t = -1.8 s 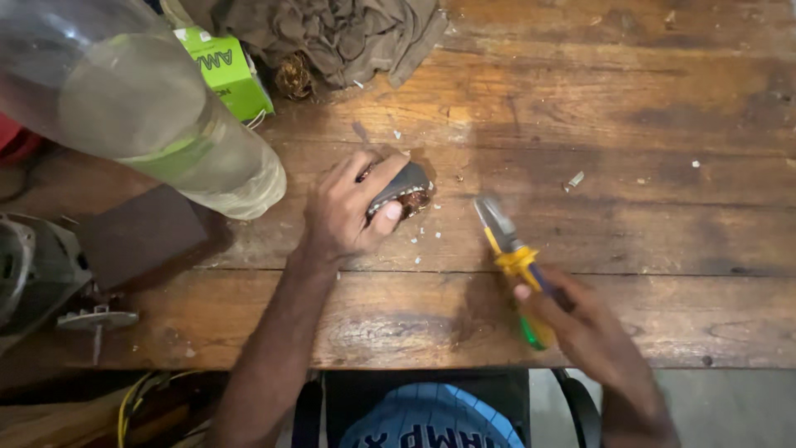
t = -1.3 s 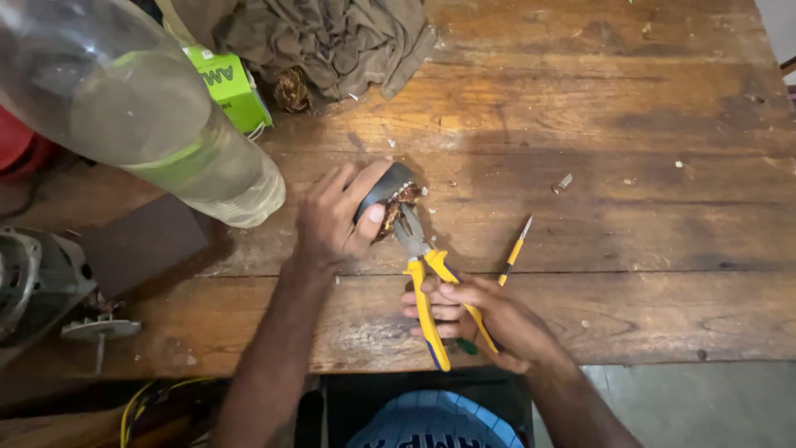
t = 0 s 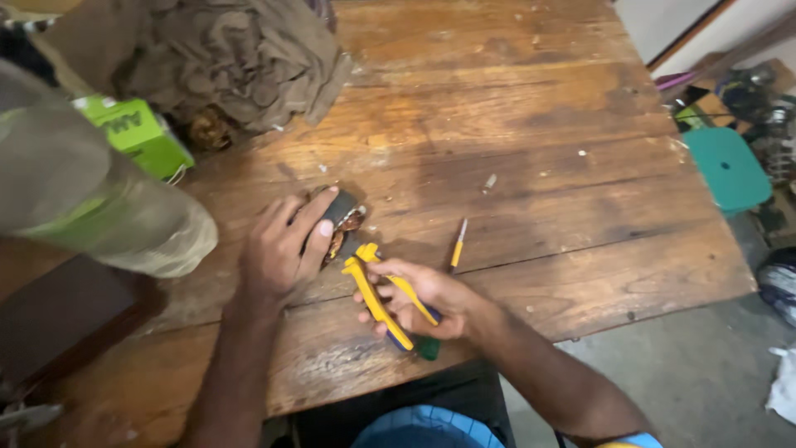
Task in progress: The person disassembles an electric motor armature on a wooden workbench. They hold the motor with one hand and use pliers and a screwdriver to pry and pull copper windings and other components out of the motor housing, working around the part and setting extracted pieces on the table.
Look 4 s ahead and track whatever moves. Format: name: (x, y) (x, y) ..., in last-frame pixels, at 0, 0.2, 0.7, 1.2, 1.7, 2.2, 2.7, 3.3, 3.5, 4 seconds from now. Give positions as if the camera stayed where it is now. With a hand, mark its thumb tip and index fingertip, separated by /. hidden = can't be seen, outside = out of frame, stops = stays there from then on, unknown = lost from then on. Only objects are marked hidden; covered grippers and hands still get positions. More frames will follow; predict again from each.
dark motor stator with copper windings: (336, 221) (338, 220) (335, 215) (317, 218) (311, 206) (331, 202) (327, 198) (321, 200) (321, 202) (314, 198)
yellow-handled pliers: (364, 264) (371, 260) (369, 243) (436, 255) (496, 215) stops
left hand: (325, 221)/(329, 190) (333, 215)/(335, 189) (332, 192)/(331, 174) (309, 210)/(286, 182) (347, 256)/(306, 198) (334, 263)/(323, 232) (350, 242)/(318, 207) (326, 244)/(319, 211) (325, 248)/(321, 229) (324, 258)/(321, 250)
right hand: (376, 264)/(359, 279) (364, 286)/(367, 285) (387, 260)/(387, 243) (446, 290)/(445, 267) (488, 241)/(503, 215) (364, 224)/(343, 171) (342, 228)/(329, 185) (336, 239)/(327, 189) stops

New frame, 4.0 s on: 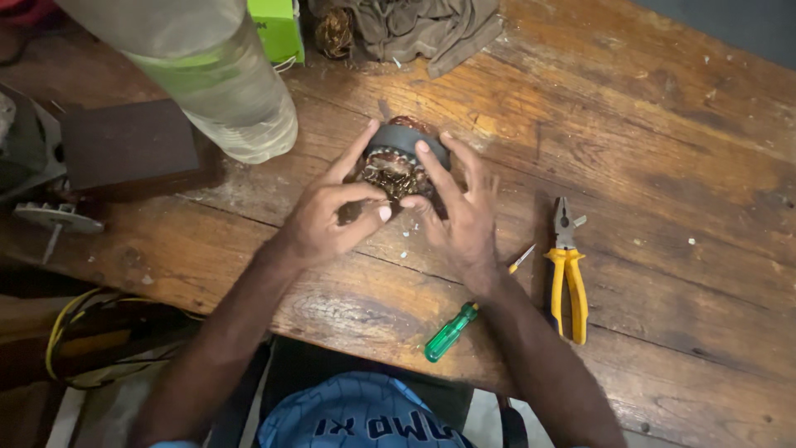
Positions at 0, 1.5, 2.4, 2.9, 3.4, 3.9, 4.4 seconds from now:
dark motor stator with copper windings: (404, 154) (405, 172) (403, 162) (417, 146) (412, 143) (421, 154) (432, 157)
left hand: (383, 217)/(385, 207) (401, 227)/(394, 194) (414, 162)/(414, 117) (423, 129)/(424, 106) (411, 111)/(417, 97) (421, 138)/(425, 113) (432, 140)/(432, 112)
right hand: (402, 204)/(423, 148) (406, 211)/(419, 158) (376, 214)/(405, 168) (404, 188)/(407, 176) (387, 199)/(403, 169) (402, 202)/(428, 171) (416, 207)/(434, 166)

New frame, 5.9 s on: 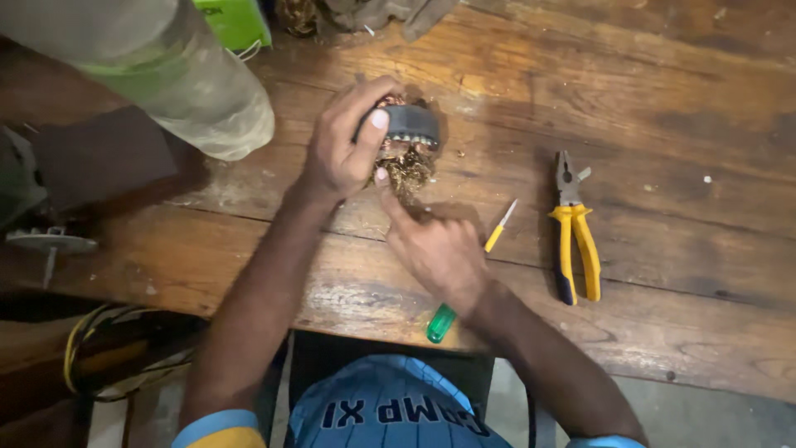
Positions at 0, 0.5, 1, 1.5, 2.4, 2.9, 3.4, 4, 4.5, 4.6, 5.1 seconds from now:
dark motor stator with copper windings: (405, 139) (386, 132) (374, 128) (370, 130) (370, 133) (367, 139) (363, 141) (364, 143) (359, 147) (356, 152) (366, 166)
yellow-handled pliers: (571, 217) (571, 217) (571, 217) (571, 217) (571, 217) (571, 217) (571, 217) (571, 217) (571, 216) (571, 217) (425, 294)
left hand: (382, 111)/(394, 86) (351, 98)/(376, 71) (348, 113)/(353, 108) (355, 120)/(358, 127) (352, 125)/(363, 127) (359, 127)/(367, 99) (356, 136)/(351, 123) (357, 146)/(343, 93) (345, 138)/(370, 109) (339, 142)/(366, 111) (375, 159)/(386, 135)
right hand: (395, 230)/(381, 179) (409, 207)/(399, 166) (414, 201)/(410, 156) (413, 206)/(411, 158) (410, 209)/(405, 163) (412, 206)/(409, 164) (412, 199)/(413, 164) (437, 182)/(448, 157) (545, 260)/(583, 263) (553, 256)/(588, 254) (435, 331)/(413, 345)

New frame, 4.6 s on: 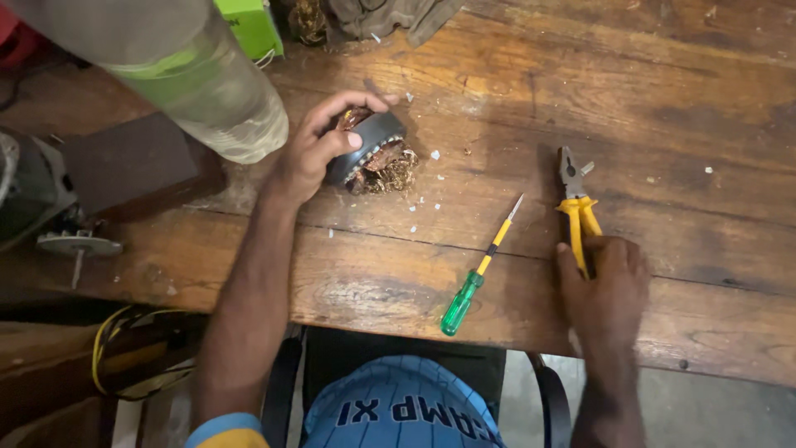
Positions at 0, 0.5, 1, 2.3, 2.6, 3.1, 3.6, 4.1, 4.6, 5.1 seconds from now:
dark motor stator with copper windings: (371, 149) (380, 163) (385, 163) (413, 150) (415, 155) (405, 162) (398, 164) (412, 164) (419, 168) (415, 160)
yellow-handled pliers: (577, 209) (439, 286) (395, 245) (447, 193) (444, 205) (452, 213) (460, 223) (484, 223) (475, 221) (473, 227)
left hand: (354, 139)/(379, 110) (388, 155)/(398, 133) (393, 158)/(402, 133) (431, 120)/(431, 114) (439, 129)/(436, 121) (414, 126)/(431, 128) (391, 123)/(418, 127) (408, 125)/(429, 125) (418, 133)/(434, 125) (439, 170)/(435, 126)
right hand: (562, 247)/(596, 244) (450, 320)/(429, 336) (415, 265)/(369, 275) (472, 232)/(468, 190) (466, 247)/(463, 217) (459, 258)/(490, 259) (459, 259)/(474, 264) (493, 253)/(481, 254) (486, 263)/(489, 224) (473, 254)/(482, 270)

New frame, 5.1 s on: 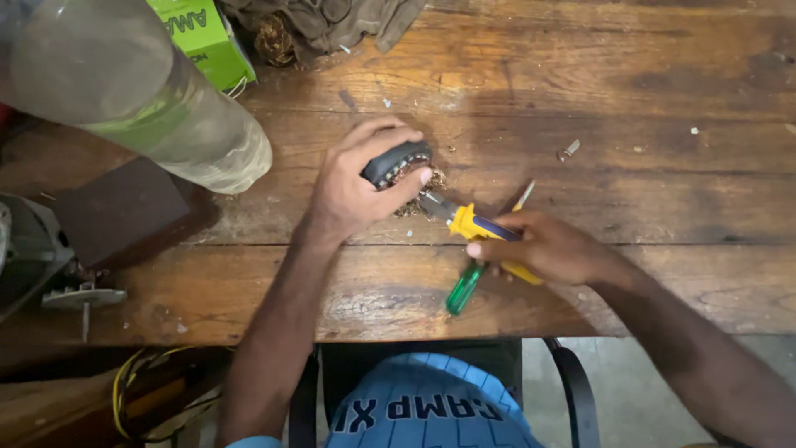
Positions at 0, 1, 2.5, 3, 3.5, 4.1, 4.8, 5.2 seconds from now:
dark motor stator with copper windings: (399, 168) (418, 180) (415, 178) (400, 175) (399, 177) (407, 187) (409, 184) (406, 179)
yellow-handled pliers: (468, 223) (562, 189) (571, 185) stops
left hand: (424, 174)/(413, 132) (418, 160)/(432, 138) (414, 156)/(430, 140) (397, 164)/(387, 153) (397, 171)/(393, 174) (415, 188)/(411, 181) (422, 182)/(411, 172) (412, 173)/(411, 174)
right hand: (471, 250)/(483, 264) (530, 205)/(560, 152) (464, 222)/(465, 172) (489, 251)/(493, 226) (533, 229)/(545, 216) (438, 267)/(437, 250) (402, 232)/(407, 208) (426, 263)/(429, 241)

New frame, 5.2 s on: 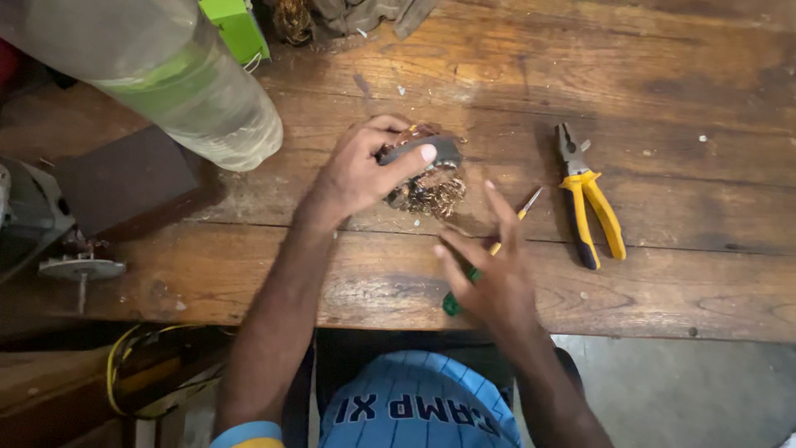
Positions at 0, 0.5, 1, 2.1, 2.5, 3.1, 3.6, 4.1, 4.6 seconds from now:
dark motor stator with copper windings: (420, 165) (426, 179) (429, 185) (403, 183) (407, 179) (413, 179) (413, 171) (413, 172) (407, 174)
yellow-handled pliers: (581, 184) (581, 184) (584, 186) (525, 266) (435, 270) (430, 250) (440, 237) (451, 228) (447, 222)
left hand: (428, 160)/(425, 162) (431, 170)/(450, 136) (435, 171)/(431, 133) (414, 227)/(389, 144) (409, 223)/(393, 144) (412, 225)/(399, 141) (407, 224)/(395, 131) (409, 221)/(394, 131) (409, 220)/(384, 136)
right hand: (435, 251)/(440, 229) (577, 247)/(595, 228) (573, 239)/(597, 225) (528, 304)/(495, 301) (456, 313)/(433, 310) (448, 296)/(427, 286) (456, 286)/(452, 276) (462, 264)/(470, 275) (473, 261)/(472, 249)

